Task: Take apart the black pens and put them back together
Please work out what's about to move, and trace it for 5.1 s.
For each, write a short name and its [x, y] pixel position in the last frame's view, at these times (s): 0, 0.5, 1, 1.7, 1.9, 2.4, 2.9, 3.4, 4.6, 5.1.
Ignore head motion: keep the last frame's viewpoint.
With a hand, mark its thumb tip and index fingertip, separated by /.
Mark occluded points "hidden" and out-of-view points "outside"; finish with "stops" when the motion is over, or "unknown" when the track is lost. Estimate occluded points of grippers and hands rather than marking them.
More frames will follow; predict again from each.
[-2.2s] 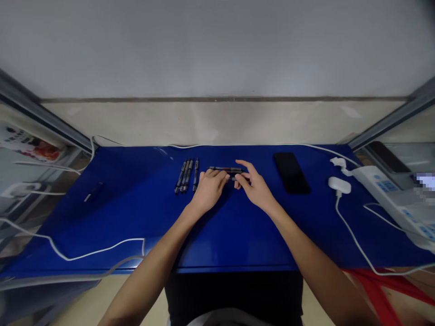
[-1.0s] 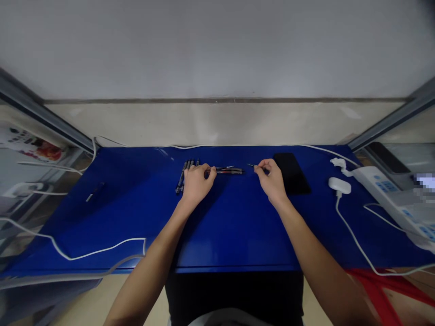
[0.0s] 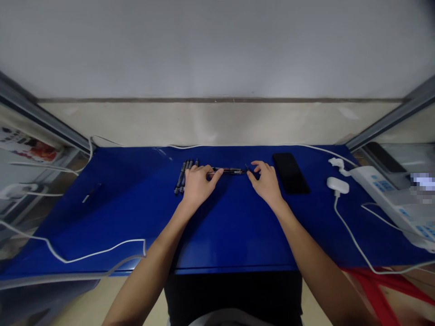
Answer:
right hand: [249, 173]/[251, 165] [256, 176]/[256, 174] [250, 166]/[249, 166] [246, 169]/[243, 168] [246, 168]/[243, 168] [240, 173]/[237, 174] [243, 171]/[241, 176] [246, 169]/[243, 176] [242, 173]/[242, 176] [243, 171]/[242, 181]

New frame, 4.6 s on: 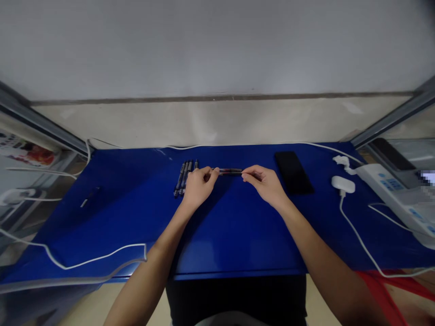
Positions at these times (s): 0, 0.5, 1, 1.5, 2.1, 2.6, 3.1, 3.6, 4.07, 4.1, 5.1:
black pen with clear barrel: [208, 176] [209, 175] [209, 176] [209, 176] hidden hidden [220, 174] [232, 179] stops
black pen grip and tip section: [258, 173] [258, 173] [258, 173] [258, 173] [258, 173] [259, 171] [256, 171] [246, 181] stops
left hand: [218, 169]/[210, 183] [218, 169]/[211, 183] [218, 170]/[210, 184] [219, 170]/[210, 184] [230, 179]/[225, 183] [224, 173]/[221, 177] [224, 173]/[220, 176] [232, 180]/[230, 182] [232, 178]/[233, 176] [231, 178]/[232, 176] [232, 177]/[230, 180]
right hand: [243, 174]/[242, 177] [244, 172]/[243, 182] [243, 174]/[242, 179] [243, 173]/[242, 178] [237, 178]/[239, 189] [255, 171]/[258, 169] [248, 172]/[247, 169] [236, 180]/[235, 179] [236, 179]/[236, 180] [236, 179]/[236, 179] [236, 180]/[237, 183]

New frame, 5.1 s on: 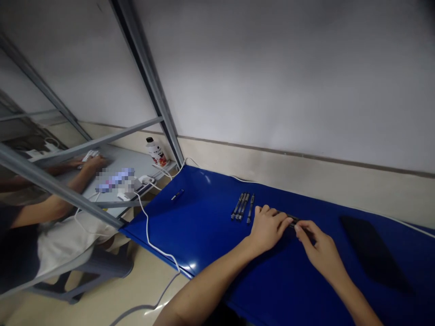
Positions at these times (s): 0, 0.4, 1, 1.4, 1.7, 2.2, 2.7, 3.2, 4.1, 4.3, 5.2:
black pen with clear barrel: [294, 223] [296, 225] [296, 226] [300, 228] [304, 225] [305, 225] [318, 241] [322, 249] stops
black pen grip and tip section: [304, 230] hidden hidden hidden hidden [323, 228] [304, 250] [308, 257] stops
left hand: [293, 222]/[286, 225] [296, 226]/[291, 223] [295, 227]/[293, 222] [294, 229]/[295, 225] [301, 227]/[300, 226] [295, 216]/[297, 220] [315, 244]/[319, 261] [313, 242]/[314, 263] [297, 223]/[319, 256] stops
right hand: [296, 227]/[295, 231] [299, 226]/[299, 237] [298, 227]/[296, 233] [302, 226]/[309, 247] [306, 227]/[302, 233] [313, 223]/[312, 221] [344, 220]/[322, 234] [343, 228]/[344, 249] [341, 227]/[343, 246] [341, 229]/[343, 245] [342, 230]/[344, 246]

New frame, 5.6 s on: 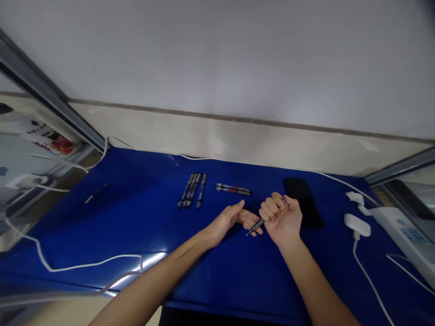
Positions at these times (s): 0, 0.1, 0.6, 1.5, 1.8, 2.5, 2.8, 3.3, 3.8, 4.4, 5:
black pen with clear barrel: [266, 216] [267, 216] [264, 213] [250, 196] [223, 188] [204, 177] [196, 183] [191, 182] [191, 184] hidden hidden
black pen grip and tip section: [256, 226] [257, 226] [253, 222] [234, 197] [213, 177] [211, 166] [201, 174] [194, 177] [193, 178] hidden hidden
left hand: [244, 199]/[263, 223] [242, 198]/[262, 224] [236, 194]/[260, 222] [241, 198]/[242, 196] [222, 179]/[225, 181] [207, 182]/[205, 184] [196, 185]/[193, 188] [197, 189]/[193, 191] [197, 192]/[191, 194] [194, 184]/[202, 181] [221, 190]/[222, 185]
right hand: [283, 195]/[284, 209] [283, 195]/[285, 208] [284, 191]/[283, 208] [275, 187]/[262, 194] [240, 206]/[238, 219] [241, 205]/[236, 215] [243, 203]/[237, 214] [243, 203]/[238, 213] [243, 203]/[238, 214] [242, 203]/[242, 218] [244, 203]/[241, 193]

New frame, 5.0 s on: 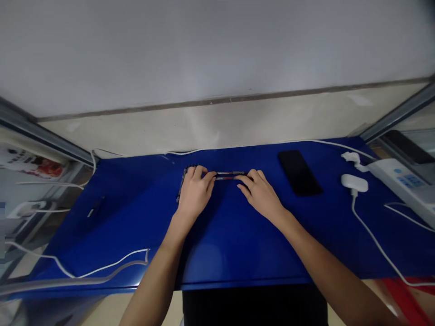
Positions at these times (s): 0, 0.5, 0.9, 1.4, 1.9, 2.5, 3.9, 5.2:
black pen with red ink: [228, 178] [231, 184] [233, 187] [233, 184] [233, 184] [233, 185] [218, 182] [219, 181]
black pen grip and tip section: [240, 178] [242, 180] [243, 182] [245, 185] [245, 183] [245, 185] [254, 176] hidden
left hand: [214, 178]/[216, 173] [227, 186]/[227, 185] [233, 187]/[230, 189] [232, 185]/[231, 188] [231, 184]/[230, 188] [231, 186]/[233, 188] [225, 178]/[223, 184] [226, 179]/[223, 185]
right hand: [240, 185]/[236, 177] [240, 185]/[236, 185] [240, 190]/[234, 190] [239, 186]/[242, 185] [241, 185]/[238, 168] [242, 184]/[237, 168] [256, 167]/[254, 162] [253, 172]/[248, 170]

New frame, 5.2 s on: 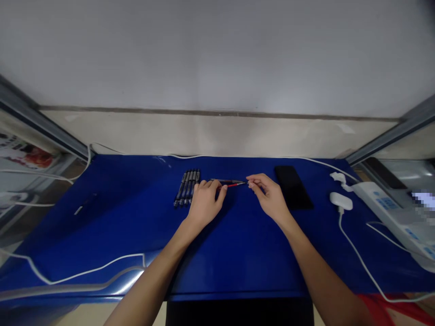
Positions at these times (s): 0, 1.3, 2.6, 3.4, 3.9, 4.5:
black pen with red ink: [219, 188] [224, 191] [214, 186] stops
left hand: [226, 187]/[222, 192] [230, 192]/[227, 193] [222, 181]/[219, 193] stops
right hand: [252, 183]/[248, 180] [249, 183]/[244, 179] [247, 185]/[246, 191] [249, 184]/[247, 196] stops

